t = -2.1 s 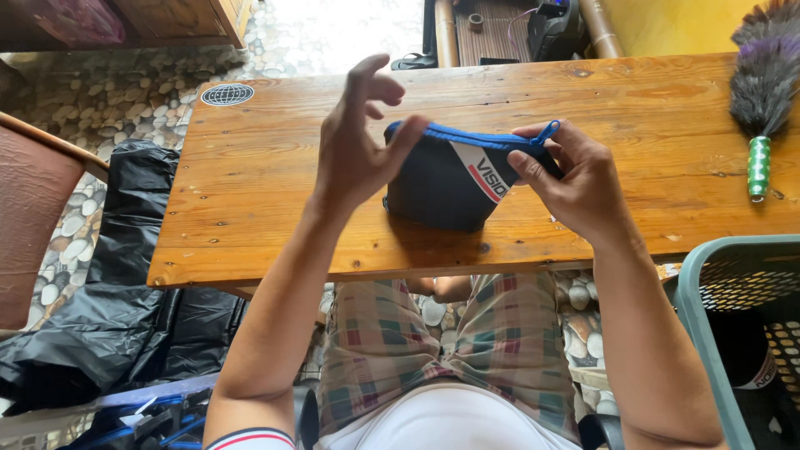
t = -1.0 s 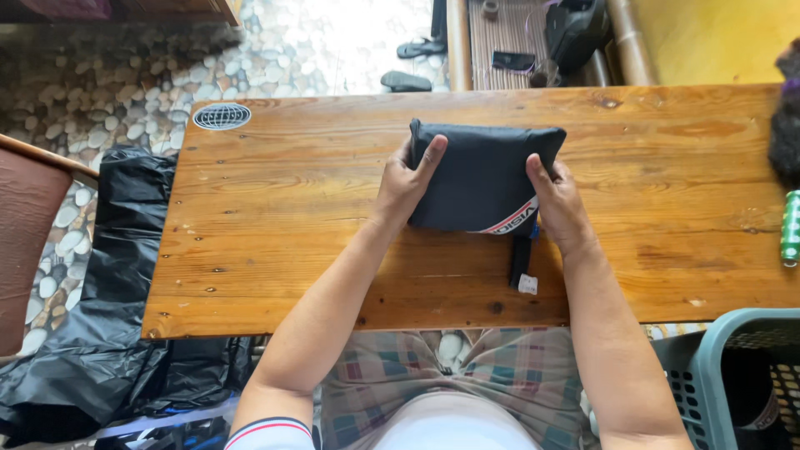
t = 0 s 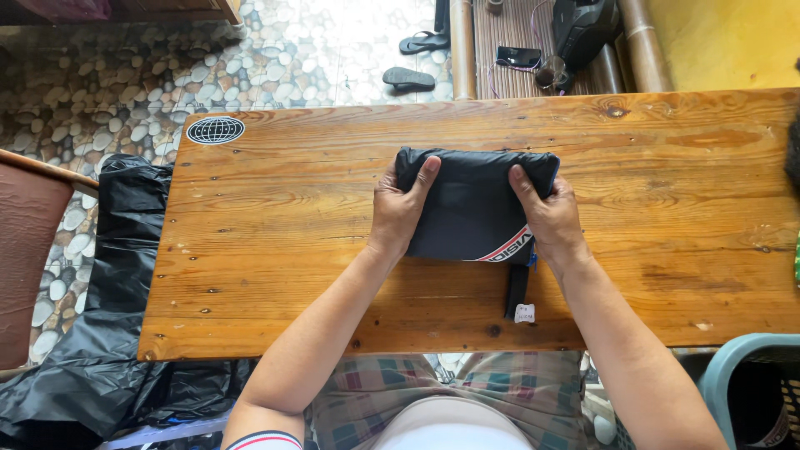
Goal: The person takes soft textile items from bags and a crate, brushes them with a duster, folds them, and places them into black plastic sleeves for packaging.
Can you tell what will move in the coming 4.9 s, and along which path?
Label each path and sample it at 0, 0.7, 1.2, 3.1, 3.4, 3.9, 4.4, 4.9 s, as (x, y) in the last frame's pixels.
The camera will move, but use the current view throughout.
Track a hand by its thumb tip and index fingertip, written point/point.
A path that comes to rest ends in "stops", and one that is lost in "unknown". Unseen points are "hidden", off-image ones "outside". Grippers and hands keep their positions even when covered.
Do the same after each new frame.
black zip pouch with VISION label: (472, 206) (448, 187) (444, 187) (492, 210) (465, 185) (441, 191) (533, 245) outside
feather duster with green handle: (795, 162) (686, 137) (620, 121) (798, 220) stops
left hand: (434, 161)/(427, 178) (379, 147)/(401, 166) (364, 146)/(392, 172) (430, 240)/(454, 200) (433, 186)/(422, 170) (396, 156)/(395, 168) (490, 215)/(475, 225) outside
right hand: (510, 172)/(515, 191) (750, 141)/(759, 154) (648, 239)/(651, 212) (702, 202)/(739, 144) (503, 209)/(499, 190) (469, 187)/(477, 174) (571, 220)/(573, 211) outside

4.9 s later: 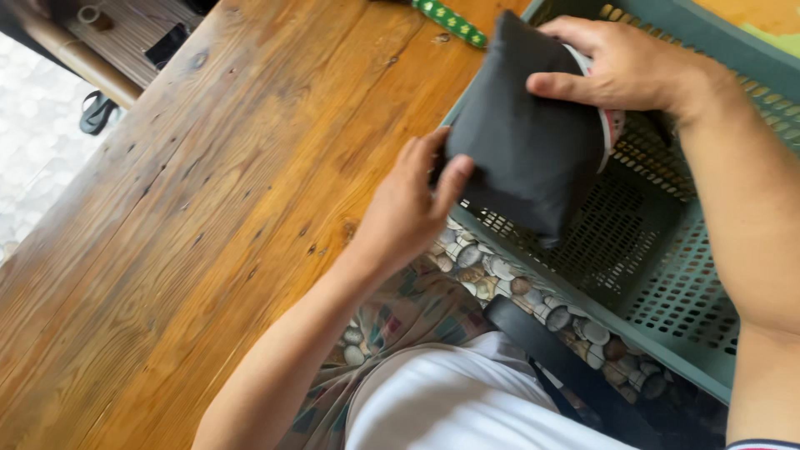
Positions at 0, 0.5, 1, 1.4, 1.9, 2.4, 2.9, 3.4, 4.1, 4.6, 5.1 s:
black zip pouch with VISION label: (531, 129) (614, 193) (610, 193) (596, 200) hidden hidden hidden hidden hidden hidden hidden
left hand: (463, 172)/(452, 144) (550, 278)/(521, 265) (560, 275)/(533, 267) (551, 281)/(532, 263) (388, 320)/(371, 310) outside outside outside outside outside outside
right hand: (532, 90)/(529, 56) (617, 172)/(640, 152) (554, 212)/(600, 166) (536, 213)/(550, 173) unknown

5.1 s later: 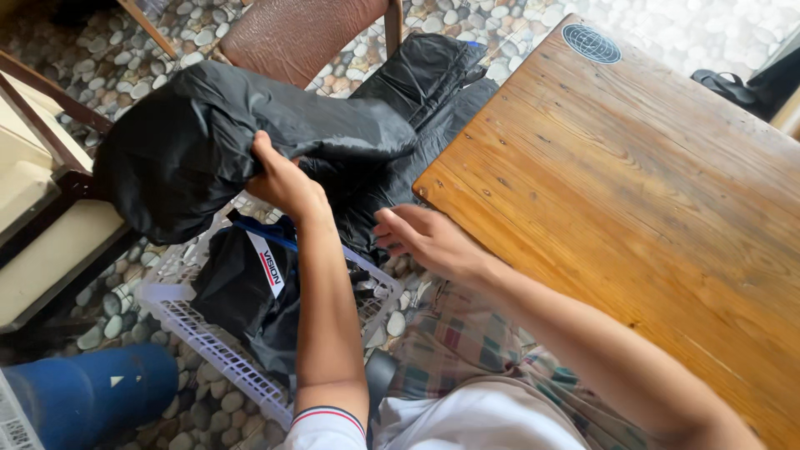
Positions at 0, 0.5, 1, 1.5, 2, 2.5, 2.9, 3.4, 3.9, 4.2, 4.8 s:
long folded black rain garment: (256, 125) (121, 315) (766, 210) outside outside outside outside outside outside outside outside
left hand: (261, 139)/(255, 148) (51, 323)/(4, 290) (570, 184)/(560, 171) (771, 284)/(759, 247) (699, 185)/(700, 151) (672, 157)/(680, 139) (777, 202)/(749, 186) (729, 170)/(695, 156) (728, 163)/(692, 154) (704, 161)/(699, 151) (782, 136)/(770, 132)
right hand: (388, 222)/(378, 228) (343, 157)/(331, 156) outside outside outside outside outside outside outside outside outside

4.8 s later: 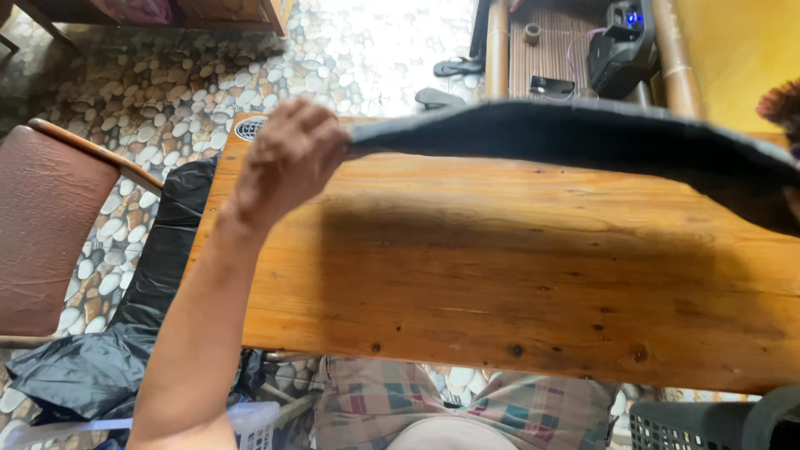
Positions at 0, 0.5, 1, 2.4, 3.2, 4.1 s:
feather duster with green handle: (785, 112) (785, 112) (785, 112) (746, 262) outside outside
long folded black rain garment: (556, 131) (533, 209) (554, 210) (545, 215) (559, 214) (534, 210)
left hand: (350, 152)/(339, 154) (432, 221)/(422, 190) (420, 206)/(401, 156) (363, 176)/(357, 153) (369, 186)/(353, 155) (366, 189)/(349, 158)
right hand: (760, 205)/(757, 188) (667, 219)/(690, 168) (655, 219)/(689, 184) (762, 291)/(749, 315) outside (724, 218)/(731, 191)

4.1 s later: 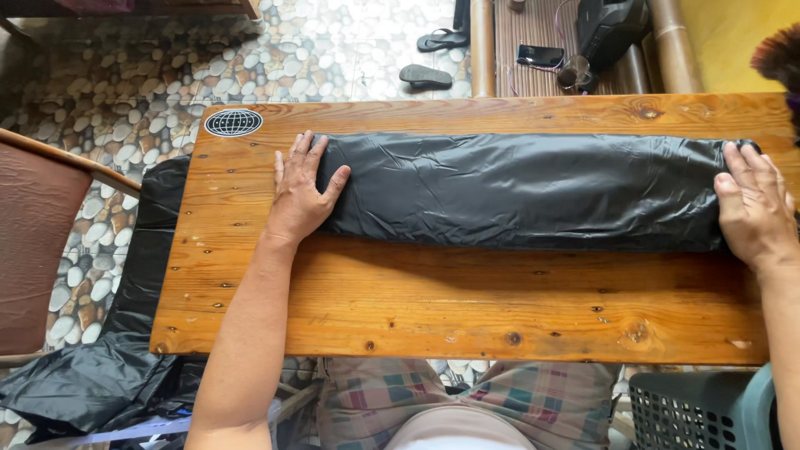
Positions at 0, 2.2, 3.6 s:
left hand: (348, 180)/(327, 148) (238, 192)/(272, 166) (393, 174)/(381, 131)

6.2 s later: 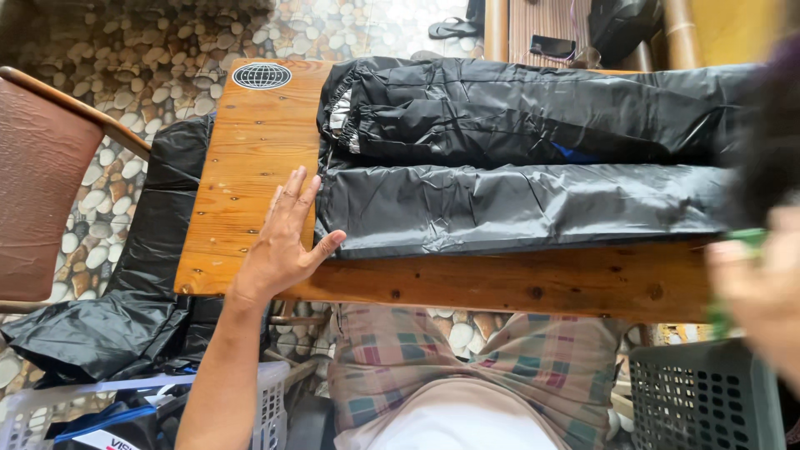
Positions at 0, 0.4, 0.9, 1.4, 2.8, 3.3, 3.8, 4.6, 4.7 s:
feather duster with green handle: (769, 150) (387, 230) (455, 245) outside (440, 186) (611, 127) outside outside hidden
long folded black rain garment: (544, 160) (569, 160) (587, 159) (574, 160) (582, 166) (568, 162) (575, 176) (564, 171) (564, 166)
left hand: (343, 244)/(318, 184) (343, 248)/(323, 199) (332, 234)/(316, 200) (407, 175)/(400, 133) (367, 112)/(348, 88) (385, 124)/(370, 90) (403, 90)/(389, 53) (398, 78)/(395, 73) (396, 63)/(397, 61)
right hand: (723, 250)/(779, 217) (459, 336)/(450, 280) (551, 373)/(532, 329) (692, 326)/(724, 296) (491, 325)/(485, 278) unknown

